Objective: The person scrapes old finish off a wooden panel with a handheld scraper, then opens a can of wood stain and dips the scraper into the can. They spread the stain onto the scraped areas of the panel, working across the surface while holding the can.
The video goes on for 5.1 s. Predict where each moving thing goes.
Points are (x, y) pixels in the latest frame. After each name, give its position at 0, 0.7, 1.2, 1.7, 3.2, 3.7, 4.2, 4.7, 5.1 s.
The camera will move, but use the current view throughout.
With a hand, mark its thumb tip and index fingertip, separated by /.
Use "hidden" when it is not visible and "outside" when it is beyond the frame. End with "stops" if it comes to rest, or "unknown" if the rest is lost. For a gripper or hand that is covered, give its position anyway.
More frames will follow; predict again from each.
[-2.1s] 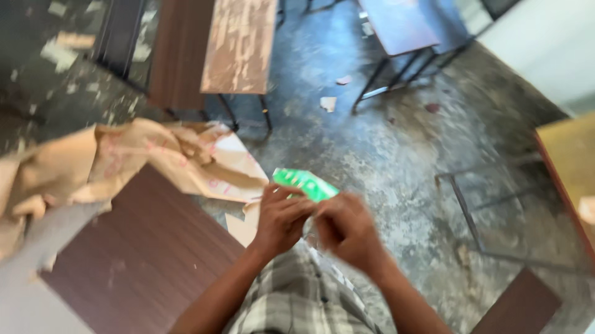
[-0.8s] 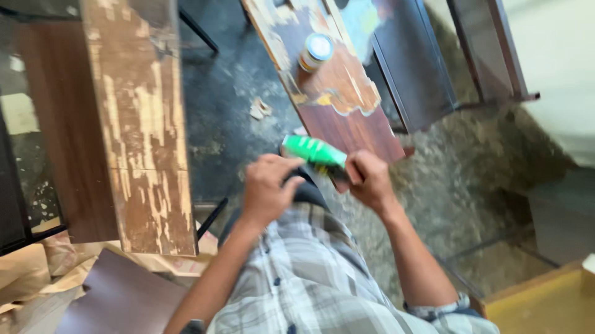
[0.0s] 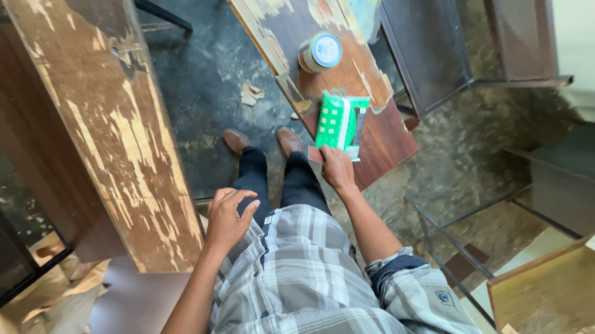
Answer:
can of wood stain: (319, 53) (319, 53) (318, 60) (319, 63) (246, 69) (134, 135) (91, 171) (86, 168) (78, 166)
flat brown scraper: (316, 155) (338, 54) (331, 80) (331, 86) (349, 36) (209, 66) (81, 169) (80, 164) (72, 152)
left hand: (258, 204)/(254, 196) (285, 122)/(277, 99) (332, 76)/(323, 44) (333, 78)/(325, 44) (274, 85)/(242, 59) (168, 124)/(122, 124) (115, 156)/(71, 168) (106, 156)/(68, 168) (99, 149)/(60, 167)
right hand: (325, 159)/(323, 152) (329, 84)/(333, 42) (342, 87)/(327, 53) (346, 84)/(326, 55) (344, 45)/(347, 42) (221, 75)/(216, 58) (82, 166)/(73, 163) (82, 162)/(70, 159) (71, 151)/(62, 143)

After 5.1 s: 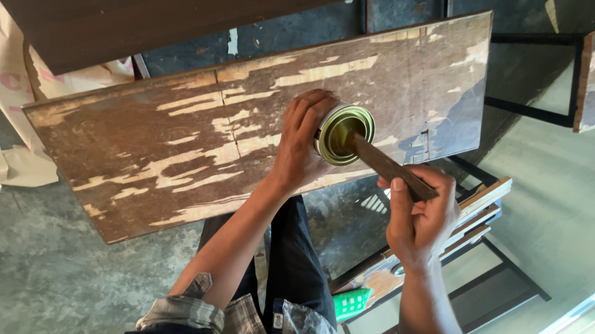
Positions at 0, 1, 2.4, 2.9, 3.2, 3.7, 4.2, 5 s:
can of wood stain: (343, 134) (345, 118) (99, 199) (98, 214) (91, 253) (97, 273) (94, 298) (103, 318)
flat brown scraper: (390, 169) (403, 148) (138, 114) (82, 129) (93, 127) (79, 130) (49, 138) (113, 200)
left hand: (353, 145)/(338, 101) (353, 131)/(334, 90) (127, 187)/(59, 189) (130, 207)/(63, 206) (122, 240)/(57, 248) (124, 257)/(67, 272) (120, 284)/(67, 300) (126, 300)/(79, 324)
right hand: (400, 178)/(411, 171) (419, 162)/(433, 156) (160, 125)/(149, 111) (122, 134)/(81, 138) (126, 130)/(94, 138) (109, 128)/(78, 137) (74, 146)/(51, 141) (147, 205)/(114, 214)

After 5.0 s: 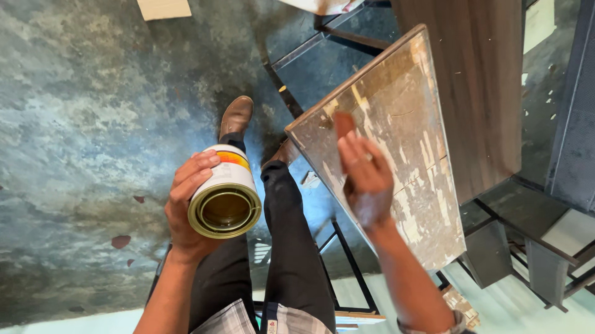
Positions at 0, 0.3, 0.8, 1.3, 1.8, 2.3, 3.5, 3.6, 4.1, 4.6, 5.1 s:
can of wood stain: (224, 195) (223, 201) (231, 206) (224, 203) (218, 200) (229, 196) (299, 147) (300, 147) (312, 155) (325, 160) (304, 161)
flat brown scraper: (345, 128) (333, 125) (341, 133) (438, 94) (333, 116) (319, 143) (349, 134) (341, 129) (387, 186) (386, 194) (382, 188)
left hand: (255, 201)/(209, 175) (256, 205)/(206, 183) (266, 210)/(212, 190) (258, 211)/(204, 186) (253, 207)/(198, 183) (261, 197)/(214, 174) (317, 148)/(295, 114) (318, 151)/(297, 115) (330, 155)/(313, 125) (340, 159)/(326, 131) (322, 164)/(300, 137)
right hand: (353, 163)/(341, 140) (336, 158)/(326, 140) (391, 140)/(382, 126) (430, 98)/(431, 101) (335, 146)/(328, 129) (349, 170)/(330, 153) (354, 154)/(352, 144) (347, 153)/(340, 145) (396, 192)/(399, 187) (395, 202)/(395, 197) (391, 195)/(385, 195)

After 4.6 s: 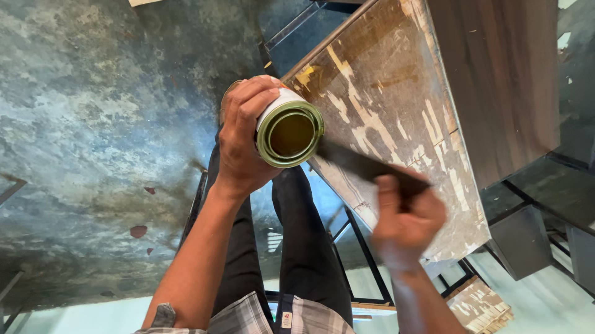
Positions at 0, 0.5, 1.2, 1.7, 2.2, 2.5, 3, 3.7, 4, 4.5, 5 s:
can of wood stain: (288, 129) (263, 131) (181, 157) (185, 160) (185, 165) (194, 165) (200, 162) (191, 158) (195, 171) (157, 189) (145, 196)
flat brown scraper: (370, 168) (363, 161) (305, 97) (285, 125) (298, 114) (315, 100) (278, 127) (260, 219) (270, 175) (280, 126) (292, 119)
left hand: (311, 128)/(278, 92) (291, 135)/(249, 101) (226, 159)/(153, 134) (224, 165)/(160, 135) (226, 166)/(167, 131) (233, 166)/(175, 132) (235, 162)/(180, 131) (236, 189)/(178, 126) (241, 196)/(180, 142) (215, 203)/(132, 166) (201, 205)/(121, 174)
right hand: (380, 176)/(381, 171) (372, 168)/(367, 169) (317, 138)/(296, 110) (305, 152)/(289, 138) (314, 137)/(302, 129) (337, 122)/(321, 111) (304, 156)/(286, 136) (321, 210)/(289, 206) (345, 182)/(335, 167) (308, 148)/(288, 127) (309, 141)/(291, 132)

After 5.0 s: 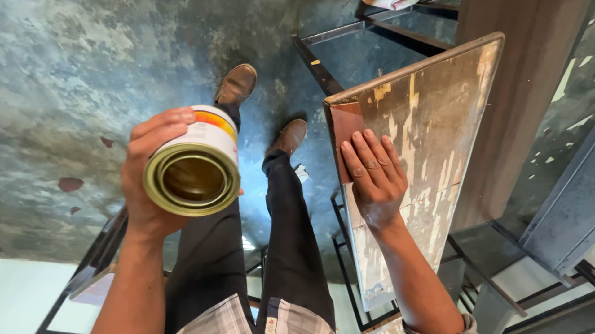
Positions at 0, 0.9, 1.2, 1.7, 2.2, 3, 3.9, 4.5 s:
can of wood stain: (194, 164) (230, 233) (236, 243) (225, 259) (226, 259) (272, 229) (395, 39) (468, 69)
flat brown scraper: (347, 130) (357, 119) (362, 198) (355, 141) hidden hidden (504, 62) (523, 106)
left hand: (246, 191)/(183, 131) (280, 238)/(215, 213) (279, 249)/(223, 224) (267, 269)/(213, 240) (269, 269)/(215, 238) (307, 249)/(259, 204) (396, 86)/outside (459, 91)/(511, 20)
right hand: (355, 157)/(343, 143) (370, 148)/(357, 133) (377, 214)/(363, 205) (367, 173)/(359, 162) (404, 120)/(391, 101) (488, 132)/(497, 108) (486, 100)/(501, 66) (517, 121)/(544, 101)

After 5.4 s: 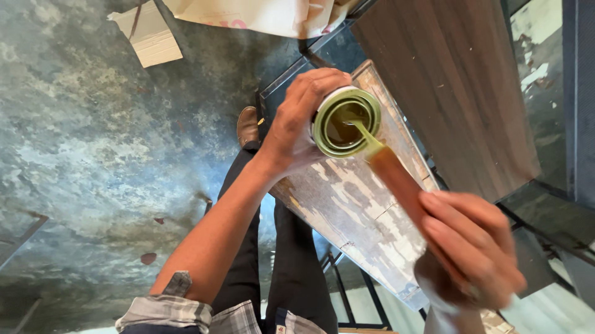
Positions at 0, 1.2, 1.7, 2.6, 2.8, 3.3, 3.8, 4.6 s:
can of wood stain: (346, 121) (397, 141) (295, 133) (284, 181) (274, 187) (246, 210) (223, 226) (204, 247)
flat brown scraper: (407, 195) (457, 193) (416, 130) (377, 86) (375, 79) (333, 128) (280, 185) (297, 165)
left hand: (358, 138)/(346, 81) (404, 159)/(403, 101) (323, 146)/(295, 96) (307, 194)/(282, 152) (295, 199)/(272, 161) (278, 225)/(242, 185) (266, 251)/(213, 202) (255, 267)/(190, 226)
right hand: (427, 233)/(433, 220) (478, 219)/(490, 210) (423, 141)/(422, 136) (380, 114)/(380, 94) (377, 100)/(376, 84) (351, 151)/(341, 133) (286, 202)/(282, 179) (299, 193)/(292, 178)

